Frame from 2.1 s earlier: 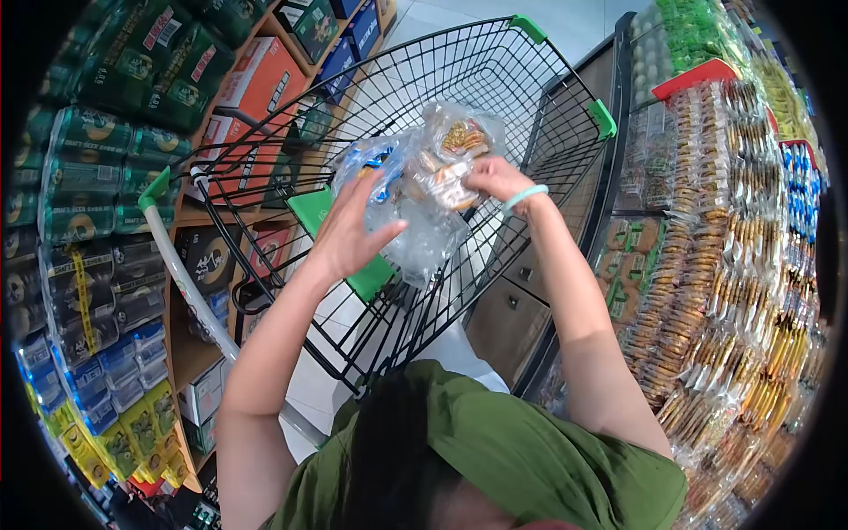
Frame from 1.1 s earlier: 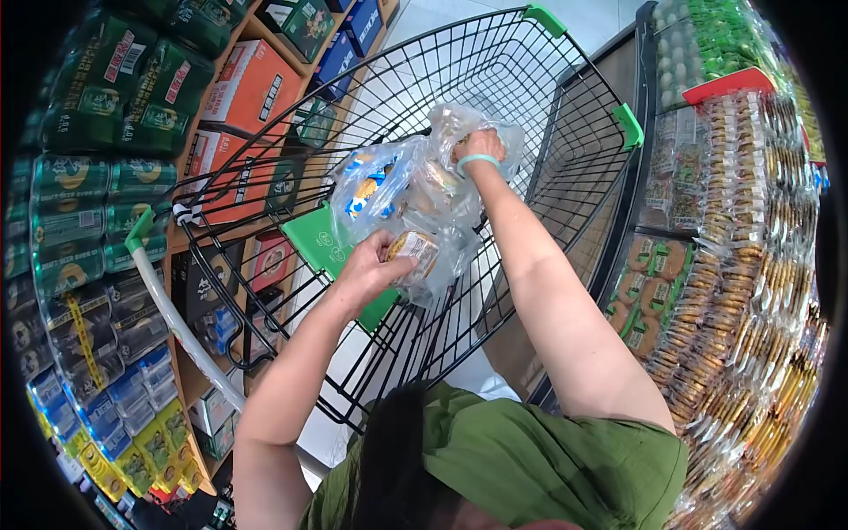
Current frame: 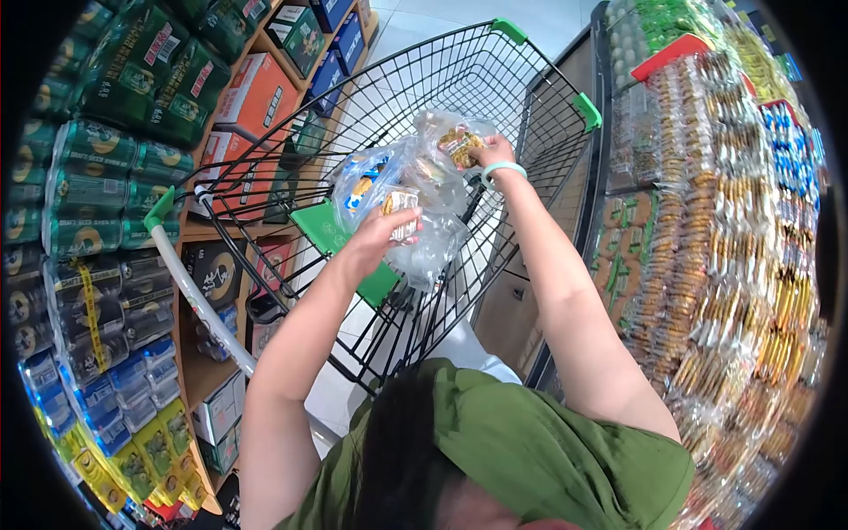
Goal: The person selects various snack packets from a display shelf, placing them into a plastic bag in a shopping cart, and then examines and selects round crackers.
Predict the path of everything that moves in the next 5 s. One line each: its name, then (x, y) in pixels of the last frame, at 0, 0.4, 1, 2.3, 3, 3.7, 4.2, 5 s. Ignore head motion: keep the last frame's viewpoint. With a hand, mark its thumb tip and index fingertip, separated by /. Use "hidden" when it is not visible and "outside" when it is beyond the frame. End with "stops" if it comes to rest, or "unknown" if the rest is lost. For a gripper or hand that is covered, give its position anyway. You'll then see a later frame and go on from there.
black-speckled round cracker packet with orange label: (401, 215) (409, 215) (497, 321) (623, 386) (593, 361) (573, 350) (566, 354) (563, 373)
round seaweed cracker packet: (461, 146) (462, 217) (563, 371) (750, 431) (752, 410) (748, 397) stops
left hand: (416, 208)/(418, 207) (424, 215)/(432, 204) (530, 316)/(544, 293) (639, 393)/(641, 378) (609, 362)/(613, 356) (588, 351)/(593, 344) (581, 354)/(586, 348) (579, 374)/(585, 366)
right hand: (471, 154)/(485, 146) (477, 218)/(476, 199) (524, 390)/(597, 333) (736, 442)/(761, 427) (750, 408)/(737, 419) (731, 414)/(753, 391) (749, 394)/(752, 397) (743, 403)/(752, 390)

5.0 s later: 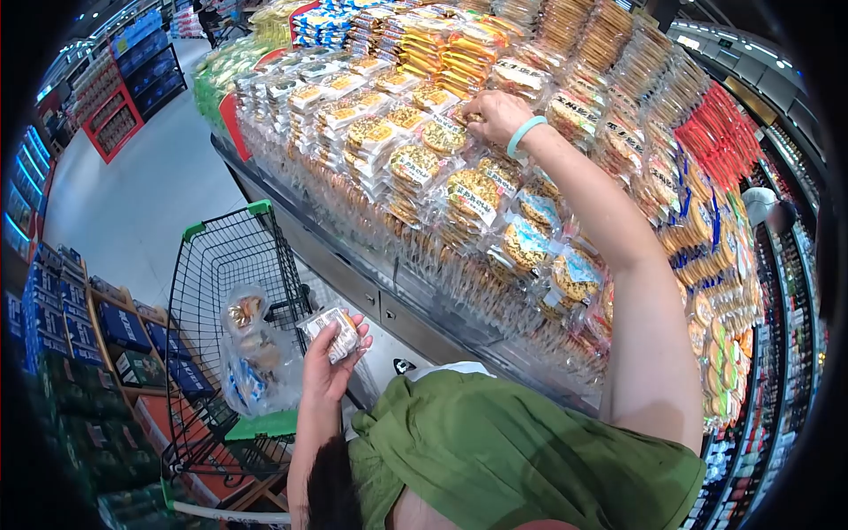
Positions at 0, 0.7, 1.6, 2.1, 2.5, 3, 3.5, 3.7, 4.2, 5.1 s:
black-speckled round cracker packet with orange label: (333, 334) (351, 336) (365, 337) (414, 330) (460, 282) (489, 248) (488, 244) (470, 232) (449, 80) (385, 68)
left hand: (331, 324)/(346, 313) (311, 314)/(370, 300) (382, 356)/(336, 292) (418, 360)/(379, 286) (426, 302)/(413, 262) (453, 257)/(460, 256) (445, 249)/(447, 281) (420, 242)/(433, 271) (326, 282)/(345, 298) (289, 335)/(304, 340)
right hand: (475, 124)/(467, 112) (373, 324)/(339, 292) (417, 354)/(366, 281) (438, 352)/(413, 289) (474, 317)/(472, 238) (501, 288)/(499, 210) (499, 285)/(494, 204) (484, 272)/(477, 198) (439, 95)/(474, 82) (376, 74)/(405, 54)

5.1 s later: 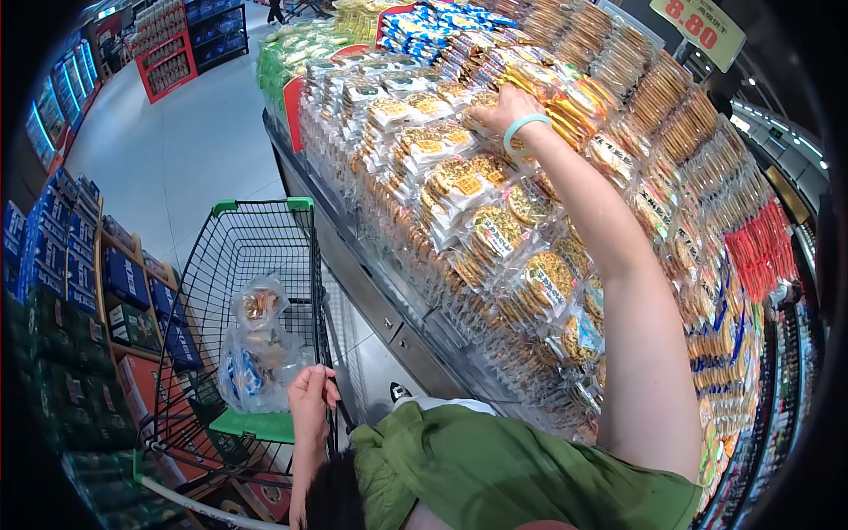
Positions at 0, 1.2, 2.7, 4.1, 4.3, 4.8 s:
black-speckled round cracker packet with orange label: (485, 109) (522, 153) stops
black wire shopping cart with green trim: (248, 344) (248, 344) (255, 369) (248, 333) (246, 328) (244, 325)
left hand: (317, 366)/(331, 374) (313, 383)/(326, 390) (323, 412)/(315, 400) (252, 289)/(249, 289) stops
right hand: (473, 112)/(505, 98) (497, 89)/(506, 86) (296, 327)/(316, 297) (302, 320)/(313, 290) (302, 318)/(312, 289) (302, 313)/(308, 284)

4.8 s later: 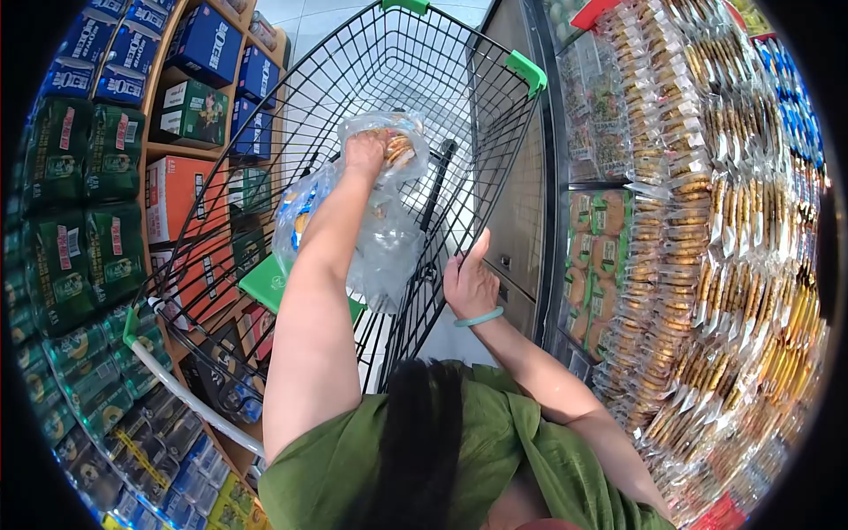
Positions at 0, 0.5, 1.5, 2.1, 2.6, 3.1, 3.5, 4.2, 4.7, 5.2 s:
round seaweed cracker packet with white label: (395, 147) (406, 146) (660, 415) (726, 460) (739, 487) (719, 512) (712, 508) (708, 505) (709, 472) (715, 457)
black wire shopping cart with green trim: (358, 215) (347, 224) (498, 333) stops
left hand: (378, 144)/(380, 139) (399, 141)/(398, 135) (672, 388)/(674, 353) (744, 449)/(757, 412) unknown
right hand: (456, 259)/(492, 228) (452, 255)/(489, 220) (623, 448)/(712, 431) (697, 480)/(746, 473) unknown

